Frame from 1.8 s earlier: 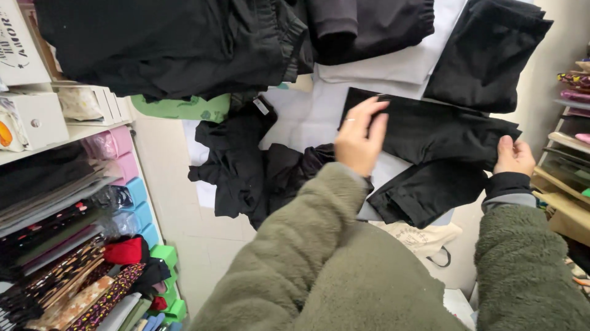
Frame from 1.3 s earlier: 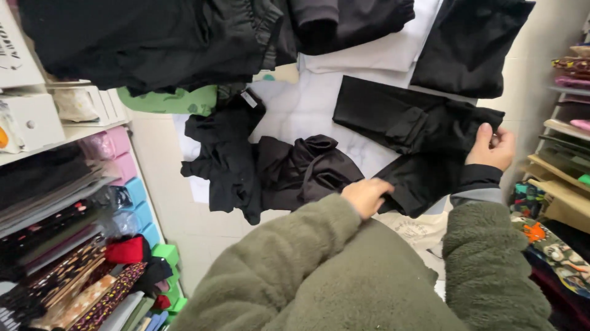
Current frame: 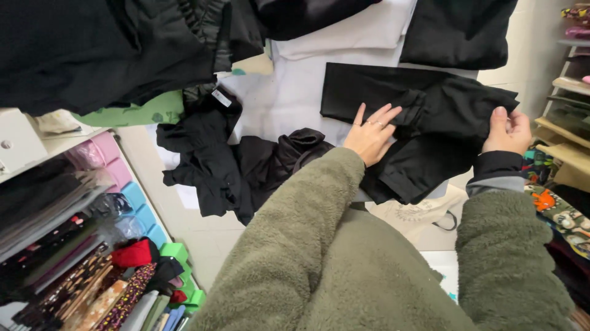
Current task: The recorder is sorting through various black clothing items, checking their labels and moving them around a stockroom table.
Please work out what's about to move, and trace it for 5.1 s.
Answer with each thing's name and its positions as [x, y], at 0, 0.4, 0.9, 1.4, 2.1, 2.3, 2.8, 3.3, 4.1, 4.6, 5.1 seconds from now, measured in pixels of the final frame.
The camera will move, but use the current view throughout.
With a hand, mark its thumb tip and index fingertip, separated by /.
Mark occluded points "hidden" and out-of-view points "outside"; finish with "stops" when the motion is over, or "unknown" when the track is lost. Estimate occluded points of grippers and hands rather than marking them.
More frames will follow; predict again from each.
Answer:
black leggings: [424, 104] [390, 103] [365, 90] [366, 88] [364, 89] [366, 89] [410, 134] [365, 129] stops
charcoal leggings: [304, 147] [304, 147] [304, 147] [304, 147] [304, 147] [304, 147] [304, 147] [304, 147] [313, 185] [318, 221] [333, 217]
left hand: [388, 143]/[389, 134] [284, 111]/[275, 98] [342, 109]/[335, 84] [348, 114]/[336, 82] [348, 114]/[336, 82] [347, 114]/[336, 81] [328, 128]/[338, 120] [338, 226]/[344, 222] [318, 189]/[313, 183] [341, 202]/[348, 201] [356, 222]/[364, 208]
right hand: [501, 108]/[504, 106] [477, 115]/[494, 111] [361, 114]/[391, 102] [367, 113]/[391, 99] [366, 115]/[390, 97] [361, 116]/[391, 99] [487, 132]/[498, 122] [382, 129]/[391, 115] [351, 168]/[354, 147] [409, 253]/[411, 247] [405, 186]/[390, 172]

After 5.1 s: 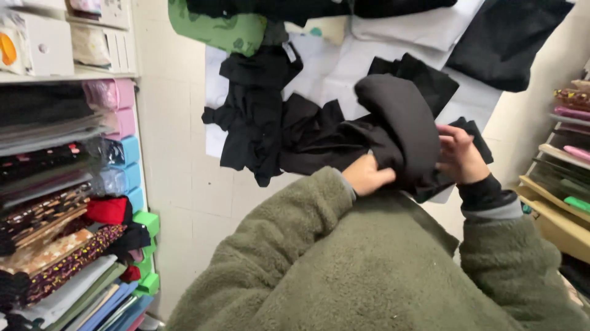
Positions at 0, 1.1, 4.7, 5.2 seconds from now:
charcoal leggings: [396, 129] [375, 129] outside [505, 245]
left hand: [392, 170]/[401, 159] [380, 138]/[388, 121] [389, 67]/[379, 58] [422, 81]/[476, 119]
right hand: [447, 140]/[432, 130] [399, 142]/[402, 127] unknown

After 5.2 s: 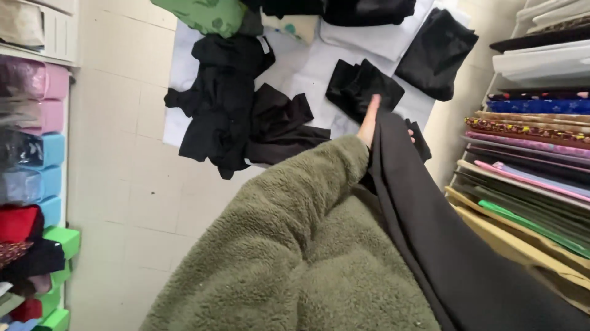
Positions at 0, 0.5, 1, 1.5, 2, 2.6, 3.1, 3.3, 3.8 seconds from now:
charcoal leggings: [438, 230] [464, 229] [380, 101] [383, 83] stops
charcoal leggings: [290, 147] [290, 147] [290, 147] [309, 145] [321, 124] [345, 114] [346, 119] [342, 105] [355, 132]
left hand: [367, 96]/[409, 129] [417, 274]/[445, 273] [283, 161]/[281, 152] [280, 156]/[276, 161] [332, 179]/[337, 161] [329, 152]/[321, 148] [323, 140]/[326, 136] [324, 124]/[325, 122] [325, 113]/[322, 111]

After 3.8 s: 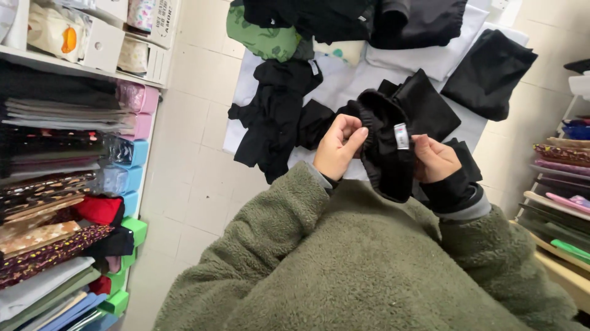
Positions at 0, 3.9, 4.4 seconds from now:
charcoal leggings: [385, 147] [470, 187] [475, 52]
charcoal leggings: [313, 122] [313, 122] [333, 102]
left hand: [364, 131]/[361, 129] [438, 221]/[472, 220] [329, 130]/[322, 116]
right hand: [423, 137]/[404, 141] [480, 246]/[452, 194] [492, 89]/[498, 73]

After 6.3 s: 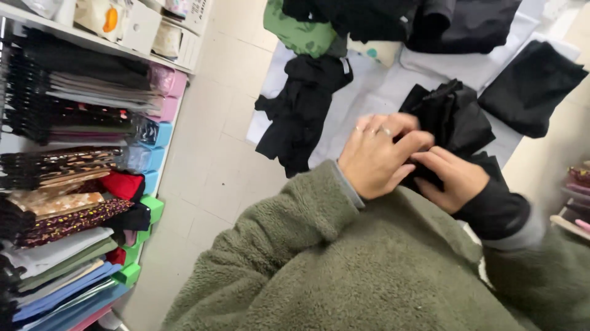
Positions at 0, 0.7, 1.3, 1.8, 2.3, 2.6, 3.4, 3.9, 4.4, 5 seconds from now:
charcoal leggings: [415, 165] [479, 80] [449, 133] [505, 136] [518, 171] [459, 120] stops
folded black pants: [489, 167] [489, 167] [489, 167] [489, 167] [489, 167] [489, 167] [472, 189] [461, 195] [464, 188] [435, 202]
small folded black pants: hidden hidden hidden hidden hidden hidden [426, 180] [426, 180] [426, 180] [386, 199]
left hand: [411, 161]/[427, 146] [395, 44]/[400, 26] [437, 141]/[436, 117] [400, 177]/[398, 160] [435, 105]/[427, 89] [390, 174]/[390, 169] [427, 223]/[425, 220] [419, 221]/[415, 217] [413, 200]/[409, 192] [379, 194]/[372, 187]
right hand: [419, 181]/[415, 150] outside [457, 137]/[468, 102] unknown

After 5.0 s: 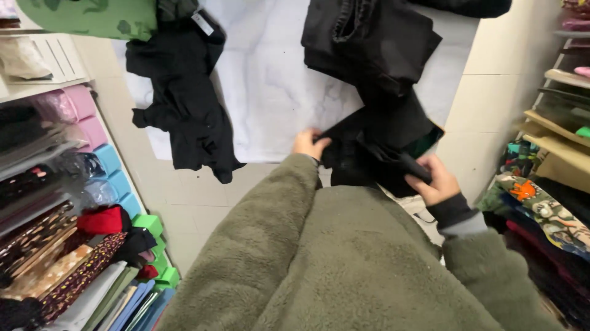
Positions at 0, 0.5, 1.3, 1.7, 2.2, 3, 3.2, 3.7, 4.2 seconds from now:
folded black pants: [387, 138] [451, 143] [380, 42] stops
small folded black pants: [336, 147] [329, 141] [322, 138] [316, 127] [282, 134] [263, 150] [263, 150] [263, 150] hidden
small black garment: [189, 120] [189, 120] [189, 120] [189, 120] [170, 120] [258, 77] [266, 76] [323, 128] hidden
small black garment: hidden hidden hidden hidden hidden [135, 115] [135, 115] [157, 104] [213, 158]
left hand: [330, 141]/[321, 134] [279, 147]/[270, 149] [300, 148]/[297, 147] [299, 150]/[290, 140] [192, 98]/[171, 96] [206, 93]/[201, 89] [216, 94]/[210, 90] [201, 103]/[183, 88] [239, 131]/[234, 123]
right hand: [412, 177]/[422, 162] [486, 165]/[499, 119] [305, 151]/[298, 135] [312, 161]/[306, 151] [274, 148]/[266, 144] [270, 72]/[261, 66] [281, 78]/[273, 72] [368, 116]/[357, 99] [270, 118]/[264, 98]

